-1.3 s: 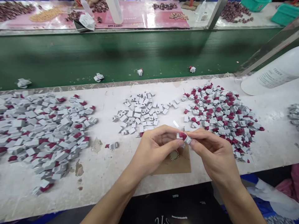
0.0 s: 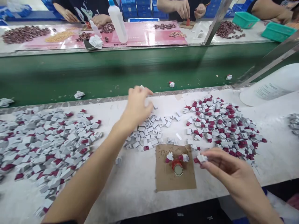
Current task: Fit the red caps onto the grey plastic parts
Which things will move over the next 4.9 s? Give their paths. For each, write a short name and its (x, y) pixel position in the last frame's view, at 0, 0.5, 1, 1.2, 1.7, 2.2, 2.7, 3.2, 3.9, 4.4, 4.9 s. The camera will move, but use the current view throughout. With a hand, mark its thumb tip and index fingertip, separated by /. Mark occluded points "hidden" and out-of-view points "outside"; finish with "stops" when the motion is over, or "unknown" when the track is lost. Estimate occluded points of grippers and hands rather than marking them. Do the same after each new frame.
grey plastic part with red cap: (201, 159) (202, 173) (200, 179) (196, 181) (196, 188) (193, 183) (196, 180) (196, 174) (182, 166) (117, 88) (107, 74)
small grey plastic block: hidden hidden hidden (170, 142) (166, 175) (167, 172) (176, 170) (185, 166) (177, 156) hidden hidden
grey plastic part with red cap: (171, 84) (171, 84) (171, 84) (171, 84) (171, 84) (171, 84) (171, 84) (171, 84) (171, 84) (171, 84) (182, 95)
grey plastic part with red cap: (229, 77) (229, 77) (229, 77) (229, 77) (229, 77) (229, 77) (229, 77) (229, 77) (229, 77) (161, 84) hidden
left hand: (149, 104)/(153, 98) (168, 125)/(167, 121) (170, 130)/(174, 130) (176, 146)/(173, 141) (174, 177)/(169, 172) (172, 175)/(172, 169) (179, 171)/(180, 166) (191, 171)/(192, 166) (185, 159)/(188, 157) (126, 93)/(127, 92) unknown
right hand: (202, 163)/(201, 158) (199, 170)/(196, 166) (196, 176)/(192, 168) (193, 177)/(190, 173) (194, 189)/(189, 176) (191, 175)/(190, 171) (195, 172)/(192, 169) (199, 165)/(195, 162) (187, 158)/(185, 156) (160, 87)/(159, 81) (197, 69)/(202, 66)

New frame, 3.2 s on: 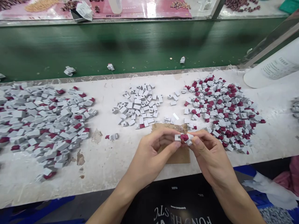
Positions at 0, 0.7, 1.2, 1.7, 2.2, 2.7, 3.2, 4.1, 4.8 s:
grey plastic part with red cap: (187, 138) (179, 126) (65, 15) (7, 74) stops
small grey plastic block: (178, 138) (169, 126) hidden hidden hidden hidden hidden hidden hidden
grey plastic part with red cap: (111, 67) (111, 67) (111, 67) (138, 72) (169, 77) (204, 82) (234, 113) (200, 156) (188, 162)
grey plastic part with red cap: (182, 60) (182, 60) (157, 61) hidden hidden hidden hidden hidden hidden
left hand: (183, 142)/(185, 137) (177, 128)/(181, 126) (119, 70)/(120, 69) unknown
right hand: (192, 136)/(188, 136) (179, 125)/(177, 126) (156, 65)/(156, 58) (198, 46)/(205, 42) (198, 56)/(200, 58) (202, 101)/(196, 97) (215, 121)/(209, 116) (199, 153)/(198, 150) (186, 158)/(181, 158)

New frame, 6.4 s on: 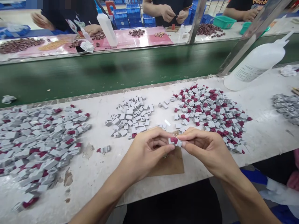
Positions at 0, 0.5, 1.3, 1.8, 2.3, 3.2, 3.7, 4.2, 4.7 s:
grey plastic part with red cap: (177, 142) (161, 80) (16, 90) stops
grey plastic part with red cap: hidden hidden (181, 115) (186, 124) (171, 147) (163, 155) (175, 140) (174, 140) (159, 77)
small grey plastic block: hidden hidden hidden (153, 112) (152, 129) (138, 149) (168, 139) (170, 141) hidden
left hand: (178, 145)/(179, 142) (158, 90)/(158, 88) (139, 108)/(141, 105) (154, 114)/(154, 113) (153, 131)/(153, 128) (139, 151)/(141, 150) (173, 141)/(174, 137) (177, 143)/(179, 141) (158, 82)/(159, 80)
right hand: (179, 141)/(175, 139) (179, 105)/(173, 105) (184, 124)/(184, 121) (187, 128)/(186, 126) (179, 148)/(176, 147) (175, 158)/(171, 157) (184, 138)/(182, 138) (179, 139)/(178, 139) (187, 80)/(186, 79)

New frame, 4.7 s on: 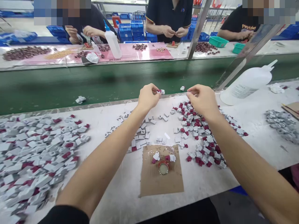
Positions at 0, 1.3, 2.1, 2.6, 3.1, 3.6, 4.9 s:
grey plastic part with red cap: (161, 91) (53, 100) stops
grey plastic part with red cap: (182, 88) (175, 177) (188, 159) (186, 157) (174, 120) (158, 89) (116, 92)
small grey plastic block: hidden (156, 132) (173, 147) (176, 147) hidden hidden hidden
grey plastic part with red cap: hidden (209, 88) (209, 88) (209, 88) (209, 88) (178, 84) (180, 166)
left hand: (159, 96)/(161, 94) (158, 130)/(159, 129) (179, 153)/(176, 146) (183, 152)/(180, 146) (174, 122)/(174, 121) (157, 92)/(157, 91) (170, 140)/(165, 135)
right hand: (187, 95)/(185, 94) (180, 175)/(176, 172) (191, 152)/(191, 147) (187, 152)/(188, 145) (174, 120)/(172, 116) (175, 86)/(174, 84) (183, 160)/(182, 158)

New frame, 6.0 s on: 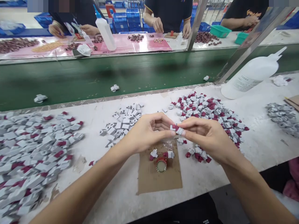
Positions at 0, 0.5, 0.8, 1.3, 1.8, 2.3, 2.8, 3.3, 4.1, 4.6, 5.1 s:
grey plastic part with red cap: (178, 129) (152, 81) (139, 82) stops
grey plastic part with red cap: (206, 78) (192, 78) (188, 78) (178, 151) (163, 178) (182, 147) (176, 145) (162, 87) (128, 84) stops
small grey plastic block: hidden hidden hidden (149, 115) (156, 133) (168, 137) (173, 137) hidden hidden hidden hidden
grey plastic part with red cap: hidden hidden hidden hidden hidden hidden hidden hidden hidden (177, 133) (184, 141)
left hand: (180, 133)/(176, 129) (155, 85)/(154, 83) (149, 98)/(150, 93) (148, 118)/(148, 117) (162, 136)/(158, 132) (176, 142)/(173, 135) (183, 144)/(179, 138) (163, 94)/(162, 93) (142, 111)/(146, 106) (142, 122)/(144, 123) (154, 119)/(160, 119)
right hand: (177, 132)/(174, 128) (191, 78)/(192, 77) (189, 81)/(185, 81) (183, 148)/(180, 142) (175, 172)/(168, 169) (188, 142)/(188, 136) (180, 140)/(180, 134) (192, 93)/(189, 86) (177, 106)/(175, 107) (173, 137)/(176, 133) (180, 145)/(185, 140)

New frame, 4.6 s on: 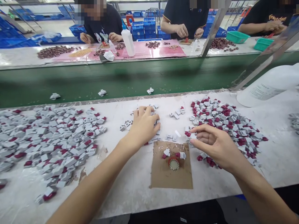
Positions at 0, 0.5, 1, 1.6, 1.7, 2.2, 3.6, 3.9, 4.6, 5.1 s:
grey plastic part with red cap: (191, 134) (203, 145) (208, 141) (199, 159) (192, 167) (187, 169) (163, 85) (159, 87) (150, 92) (150, 92)
small grey plastic block: hidden hidden (180, 131) (180, 138) (177, 139) (173, 141) hidden hidden hidden hidden
grey plastic part with red cap: hidden (234, 89) (234, 89) (234, 89) (234, 89) (234, 89) (234, 89) (178, 81) (197, 160) (183, 168)
left hand: (157, 121)/(158, 123) (169, 120)/(174, 120) (188, 133)/(180, 131) (187, 140)/(182, 139) (183, 141)/(178, 139) (179, 144)/(174, 139) (165, 90)/(161, 89) unknown
right hand: (188, 137)/(189, 134) (194, 145)/(198, 142) (197, 139)/(203, 139) (194, 155)/(195, 148) (191, 163)/(191, 156) (190, 164)/(189, 163) (183, 88)/(180, 81) (179, 89)/(176, 87) (196, 165)/(195, 155) (184, 172)/(183, 165)

